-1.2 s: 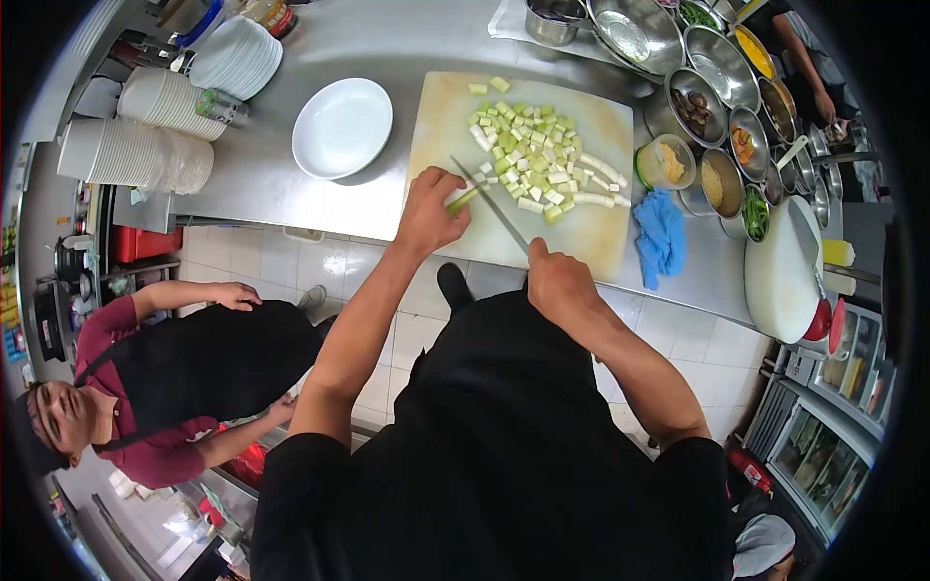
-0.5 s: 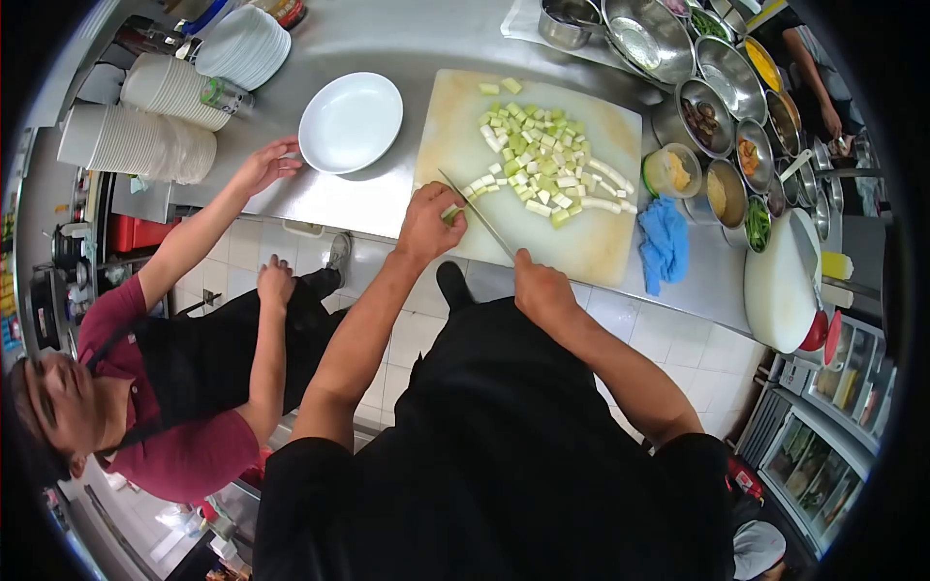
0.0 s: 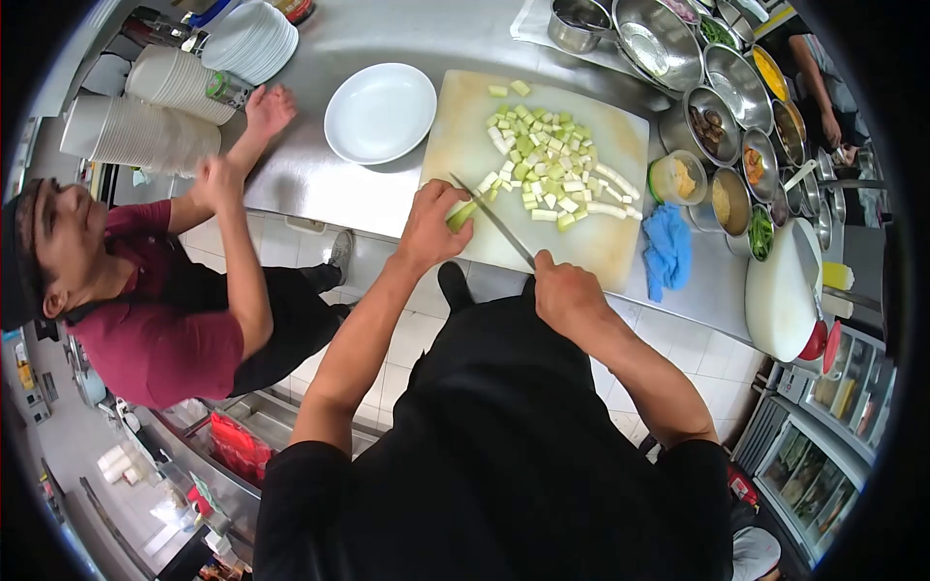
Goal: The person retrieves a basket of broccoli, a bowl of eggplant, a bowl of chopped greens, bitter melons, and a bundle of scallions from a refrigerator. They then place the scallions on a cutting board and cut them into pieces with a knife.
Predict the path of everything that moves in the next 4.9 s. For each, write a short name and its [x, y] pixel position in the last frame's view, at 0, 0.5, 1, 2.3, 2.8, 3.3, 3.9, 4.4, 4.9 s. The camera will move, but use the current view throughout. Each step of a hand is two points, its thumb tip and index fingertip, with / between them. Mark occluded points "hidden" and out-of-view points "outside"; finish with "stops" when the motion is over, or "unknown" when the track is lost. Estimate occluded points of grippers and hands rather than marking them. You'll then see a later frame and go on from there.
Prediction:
kitchen knife with orange handle: [511, 238] [505, 233] [496, 233] [506, 254] [516, 237] [602, 129] [557, 112] [538, 117] [538, 117]
white shallow bowl: [379, 113] [379, 113] [379, 113] [379, 113] [354, 114] [334, 114] [345, 272] [476, 288] [622, 307]
left hand: [466, 214]/[466, 195] [457, 221]/[458, 202] [446, 230]/[444, 212] [453, 220]/[455, 210] [361, 151]/[351, 157] [339, 169]/[325, 146] [356, 312]/[339, 300] unknown
right hand: [550, 276]/[549, 267] [539, 272]/[544, 265] [533, 272]/[535, 265] [541, 294]/[541, 285] [541, 284]/[550, 279] [619, 171]/[629, 159] [575, 128]/[575, 121] unknown

